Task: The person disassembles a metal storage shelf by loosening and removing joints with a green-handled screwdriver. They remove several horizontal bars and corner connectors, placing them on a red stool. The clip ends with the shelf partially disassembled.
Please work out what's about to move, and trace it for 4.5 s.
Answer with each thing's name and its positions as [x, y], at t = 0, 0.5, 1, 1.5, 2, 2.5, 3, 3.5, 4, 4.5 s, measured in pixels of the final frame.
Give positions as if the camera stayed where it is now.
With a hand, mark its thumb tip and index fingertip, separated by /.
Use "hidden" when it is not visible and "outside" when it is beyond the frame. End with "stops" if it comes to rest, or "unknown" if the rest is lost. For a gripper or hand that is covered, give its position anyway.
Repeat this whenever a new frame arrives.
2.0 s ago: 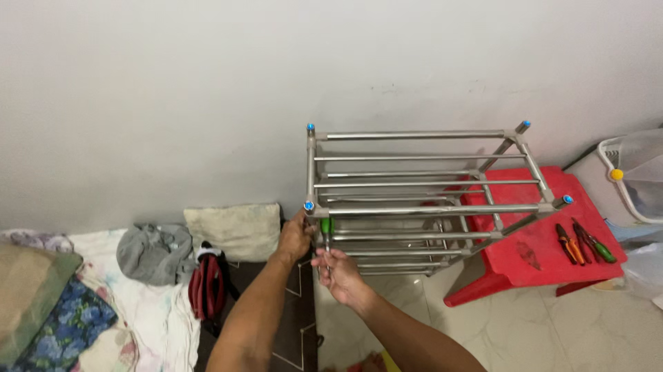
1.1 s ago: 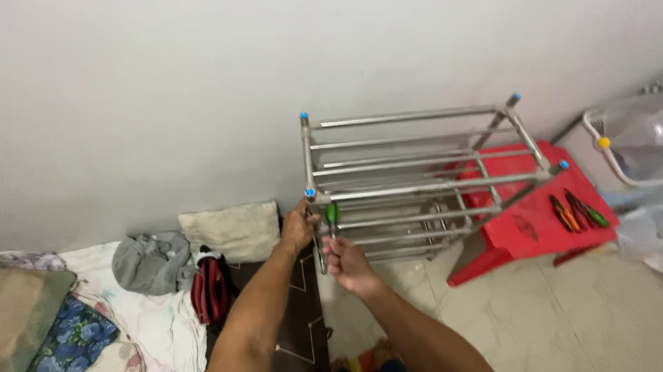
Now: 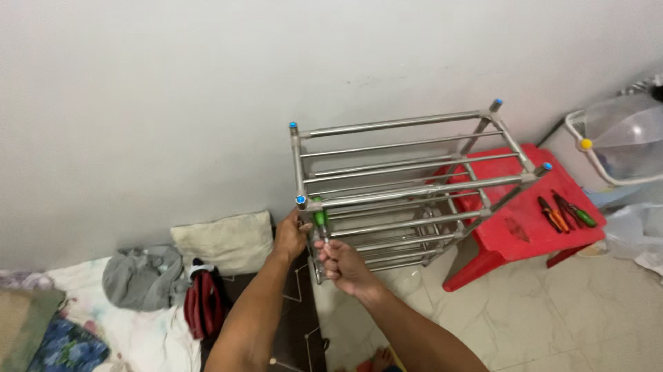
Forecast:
green-handled screwdriver: [322, 226] [396, 218] [490, 205] [492, 204] [497, 205] [532, 196] [493, 156] [482, 148] [487, 146] [495, 143]
left hand: [311, 220]/[308, 205] [326, 230]/[305, 224] [456, 204]/[447, 208] [496, 182]/[500, 165] [494, 186]/[495, 171] [511, 167]/[505, 156] [507, 142]/[487, 130] [519, 149]/[492, 141] [518, 152]/[492, 144] [514, 154]/[490, 145]
right hand: [330, 240]/[322, 242] [398, 236]/[391, 236] [495, 216]/[487, 216] [495, 216]/[487, 215] [503, 224]/[496, 225] [539, 211]/[541, 215] [505, 162]/[500, 166] [499, 149]/[492, 151] [504, 145]/[493, 144] [510, 141]/[501, 139]

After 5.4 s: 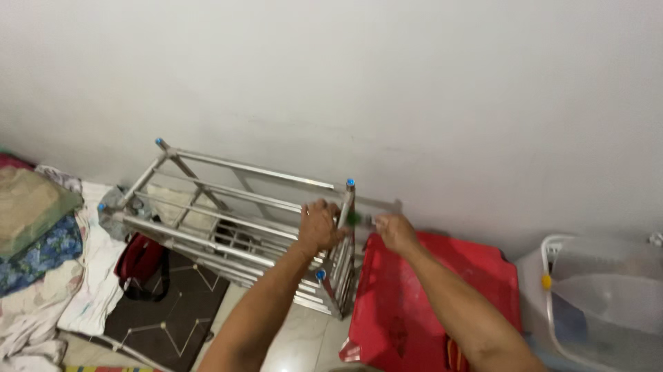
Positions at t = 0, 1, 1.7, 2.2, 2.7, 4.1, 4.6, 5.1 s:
green-handled screwdriver: [364, 220] [343, 216] [343, 217] [344, 217] [372, 255] [324, 281] [291, 265] [224, 243]
left hand: [348, 230]/[336, 211] [341, 215]/[325, 190] [351, 231]/[322, 189] [345, 225]/[326, 192] [310, 234]/[301, 206] [270, 248]/[280, 239] [242, 240]/[251, 228] [132, 216]/[141, 208]
right hand: [382, 226]/[376, 221] [342, 237]/[339, 230] [346, 236]/[343, 231] [352, 249]/[349, 241] [373, 273]/[370, 270] [318, 308]/[318, 298] [291, 292]/[288, 284] [234, 265]/[230, 260]

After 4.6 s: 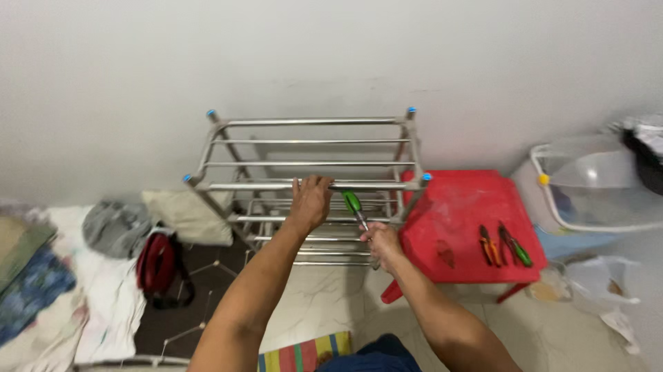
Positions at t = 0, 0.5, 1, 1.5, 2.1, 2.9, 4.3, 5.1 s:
green-handled screwdriver: [359, 214] [284, 215] [257, 187] [235, 154] [241, 155] [232, 198] [213, 211] [214, 210]
left hand: [329, 193]/[331, 182] [212, 197]/[215, 189] [186, 158]/[182, 153] [208, 162]/[199, 141] [205, 163]/[201, 137] [213, 173]/[218, 177] stops
right hand: [367, 236]/[361, 231] [300, 232]/[293, 229] [259, 208]/[257, 203] [233, 178]/[233, 170] [246, 174]/[243, 168] [227, 225]/[226, 220] [207, 235]/[208, 233] [207, 228]/[208, 225]

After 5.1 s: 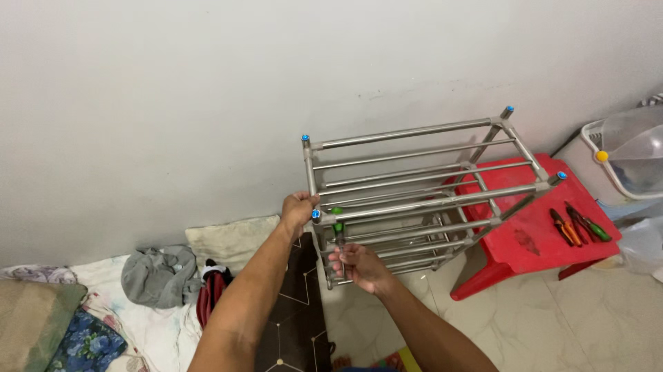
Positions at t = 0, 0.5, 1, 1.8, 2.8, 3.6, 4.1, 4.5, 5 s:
green-handled screwdriver: [339, 232] [339, 225] [444, 203] [464, 199] [479, 169] [476, 131] [478, 124] [484, 154] [536, 206]
metal shelf tier with blue caps: [422, 167] [416, 164] [414, 169] [414, 171] [413, 166] [412, 161] [413, 150] [458, 135] [452, 160]
left hand: [318, 196]/[316, 198] [313, 188]/[318, 193] [310, 178]/[314, 186] [314, 181]/[315, 187] [315, 183]/[320, 187] [313, 180]/[321, 184] [316, 175]/[323, 179] [323, 172]/[331, 171] [328, 183]/[338, 183]
right hand: [338, 251]/[335, 248] [342, 248]/[340, 244] [432, 212]/[430, 216] [449, 200]/[445, 207] [479, 182]/[477, 180] [481, 148]/[478, 145] [484, 144]/[480, 139] [484, 163]/[477, 162] [518, 221]/[517, 215]

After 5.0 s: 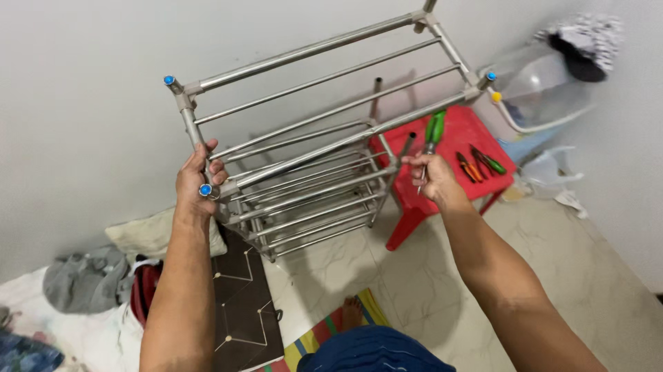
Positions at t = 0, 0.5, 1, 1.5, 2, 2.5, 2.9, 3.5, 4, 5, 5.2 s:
green-handled screwdriver: [431, 144] [489, 156] [573, 124] [575, 104] [579, 70] [548, 44] [531, 50] stops
metal shelf tier with blue caps: [327, 101] [373, 104] [485, 96] [504, 79] [521, 54] [512, 45] [509, 47] [497, 52] [503, 51] [507, 57] [500, 65]
left hand: [197, 144]/[214, 144] [247, 137]/[261, 140] [361, 137]/[369, 139] [398, 119]/[401, 121] [427, 95]/[428, 98] [460, 108]/[454, 107] [485, 112]/[477, 111] [459, 138]/[460, 140] [468, 138]/[468, 134] [469, 131]/[461, 133] [463, 136]/[454, 138]
right hand: [417, 162]/[416, 155] [470, 147]/[467, 158] [553, 121]/[552, 121] [561, 94]/[555, 103] [563, 67]/[563, 74] [537, 50]/[539, 57] [518, 56]/[521, 59] [514, 61]/[517, 65] [515, 61]/[517, 65] [521, 63]/[523, 67] [520, 65]/[522, 68]

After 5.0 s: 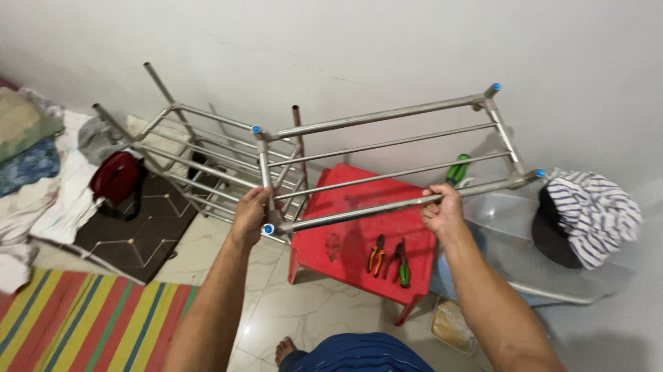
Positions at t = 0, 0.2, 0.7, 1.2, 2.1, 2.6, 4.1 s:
green-handled screwdriver: [451, 183] [448, 184] [425, 190] [395, 199] [396, 206] [397, 205] [403, 204]
metal shelf tier with blue caps: [388, 161] [383, 165] [355, 172] [327, 186] [314, 190] [312, 189] [322, 190]
left hand: [268, 188]/[273, 188] [269, 191]/[273, 191] [321, 196]/[313, 173] [356, 192]/[343, 157] [339, 184]/[318, 135] [333, 182]/[321, 132] [313, 153]/[306, 146]
right hand: [433, 185]/[432, 191] [433, 188]/[433, 192] [408, 193]/[408, 197] [380, 208]/[384, 211] [382, 216]/[385, 217] [384, 214]/[386, 217] [390, 214]/[392, 212]

